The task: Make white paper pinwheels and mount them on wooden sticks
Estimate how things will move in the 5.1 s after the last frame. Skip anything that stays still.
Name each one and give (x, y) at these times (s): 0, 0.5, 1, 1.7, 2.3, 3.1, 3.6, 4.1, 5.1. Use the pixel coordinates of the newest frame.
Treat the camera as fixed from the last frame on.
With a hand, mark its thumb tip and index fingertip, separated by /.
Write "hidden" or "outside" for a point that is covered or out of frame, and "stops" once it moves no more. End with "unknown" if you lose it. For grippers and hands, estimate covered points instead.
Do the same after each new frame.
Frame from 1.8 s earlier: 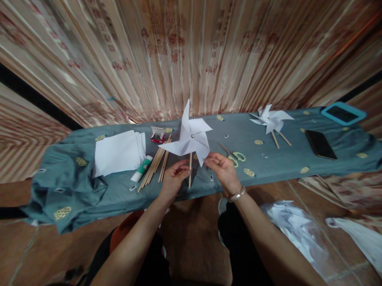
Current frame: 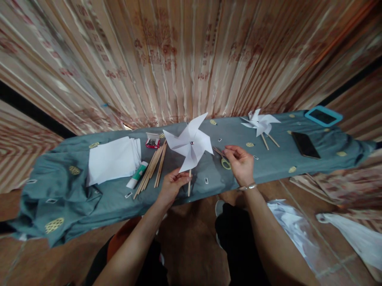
white paper pinwheel on a wooden stick: (192, 145) (194, 145) (188, 143) (191, 143) (184, 138) (208, 120) (246, 114) (257, 121) (255, 124)
left hand: (193, 178)/(190, 174) (194, 178)/(191, 171) (192, 175)/(188, 167) (193, 176)/(190, 166) (192, 172)/(186, 165) (195, 173)/(190, 164) (193, 179)/(189, 169) (192, 178)/(188, 169) (193, 181)/(189, 172)
right hand: (222, 151)/(223, 149) (215, 154)/(217, 148) (204, 160)/(205, 155) (192, 167)/(193, 166) (186, 178)/(187, 176) (208, 161)/(208, 165) (246, 144)/(246, 148) (257, 144)/(259, 147) (259, 142)/(267, 145)

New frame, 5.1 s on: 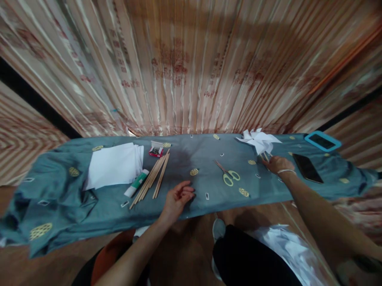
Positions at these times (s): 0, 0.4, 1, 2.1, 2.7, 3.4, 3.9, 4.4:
square white paper sheet: (112, 165) (112, 165) (112, 165) (112, 165) (112, 165) (113, 165) (117, 168) (118, 170)
left hand: (195, 195)/(191, 184) (192, 200)/(194, 199) (158, 194)/(163, 186) (121, 183)/(123, 175) (120, 181)/(124, 179) (110, 179)/(115, 177) (123, 183)/(125, 180) (123, 186)/(127, 182)
right hand: (262, 160)/(269, 164) (235, 166)/(233, 167) (175, 183)/(172, 179) (157, 187)/(161, 176) (158, 187)/(161, 176) (158, 187)/(163, 174) (165, 190)/(166, 183) outside

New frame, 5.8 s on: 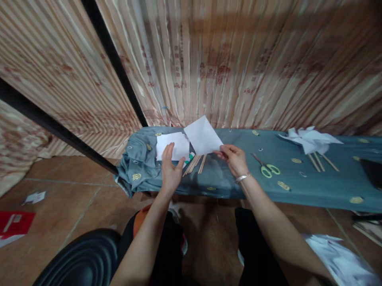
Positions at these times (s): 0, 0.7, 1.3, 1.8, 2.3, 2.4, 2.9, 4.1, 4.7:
square white paper sheet: (203, 137) (243, 162) (238, 158) (235, 159) (235, 159) (234, 159) (233, 159) stops
left hand: (183, 158)/(174, 144) (229, 175)/(235, 172) (227, 168)/(231, 157) (233, 178)/(236, 168) stops
right hand: (218, 145)/(219, 149) (244, 178)/(238, 177) (242, 161)/(240, 162) (242, 162)/(240, 158) (242, 162)/(239, 158) (242, 162)/(239, 158) (241, 161)/(238, 159) (242, 157)/(243, 150) (242, 158)/(243, 151)

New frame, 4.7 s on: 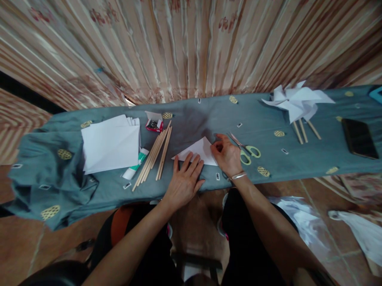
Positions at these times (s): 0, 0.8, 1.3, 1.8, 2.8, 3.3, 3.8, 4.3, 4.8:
square white paper sheet: (201, 153) (201, 152) (204, 154) (205, 155) (203, 156) (203, 155) (203, 155) (214, 158) (205, 166)
right hand: (214, 146)/(215, 135) (206, 158)/(209, 141) (228, 166)/(235, 149) (239, 169)/(244, 153) (224, 172)/(223, 163) (213, 165)/(218, 150) (221, 164)/(219, 151) (225, 174)/(218, 164) (214, 187)/(207, 175)

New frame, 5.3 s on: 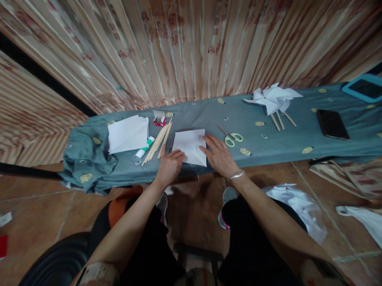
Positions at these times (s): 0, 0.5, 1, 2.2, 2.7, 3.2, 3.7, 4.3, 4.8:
square white paper sheet: (190, 147) (194, 153) (189, 151) (190, 154) (190, 154) (190, 153) (190, 152) (192, 155) (193, 154)
left hand: (182, 160)/(188, 159) (185, 166)/(192, 164) (184, 163)/(186, 162) (198, 176)/(198, 158) (198, 176)/(198, 157) (198, 176)/(198, 158) (194, 174)/(198, 158) (175, 179)/(181, 162) (180, 177)/(185, 161)
right hand: (206, 154)/(199, 149) (206, 165)/(200, 165) (200, 159)/(198, 156) (202, 150)/(203, 151) (202, 150)/(202, 151) (202, 149)/(202, 151) (199, 155)/(197, 143) (215, 151)/(216, 140) (200, 166)/(194, 158)

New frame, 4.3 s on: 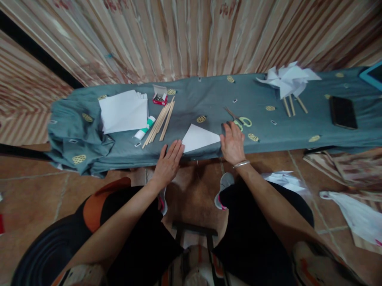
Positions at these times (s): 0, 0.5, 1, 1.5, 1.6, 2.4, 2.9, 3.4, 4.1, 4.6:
square white paper sheet: (197, 139) (198, 137) (197, 137) (198, 137) (198, 136) (198, 136) (200, 135) (196, 139) (195, 118) (195, 124)
left hand: (178, 163)/(184, 146) (183, 161)/(189, 145) (195, 161)/(203, 148) (193, 150)/(194, 148) (193, 148)/(194, 148) (185, 155)/(191, 147) (190, 158)/(198, 149) (180, 147)/(182, 130) (181, 125)/(177, 121) (182, 127)/(178, 127)
right hand: (222, 135)/(223, 123) (205, 151)/(199, 142) (209, 148)/(206, 140) (208, 146)/(206, 139) (208, 146)/(206, 139) (208, 147)/(204, 139) (218, 148)/(220, 135) (210, 139)/(209, 126) (217, 125)/(206, 123) (238, 120)/(241, 107)

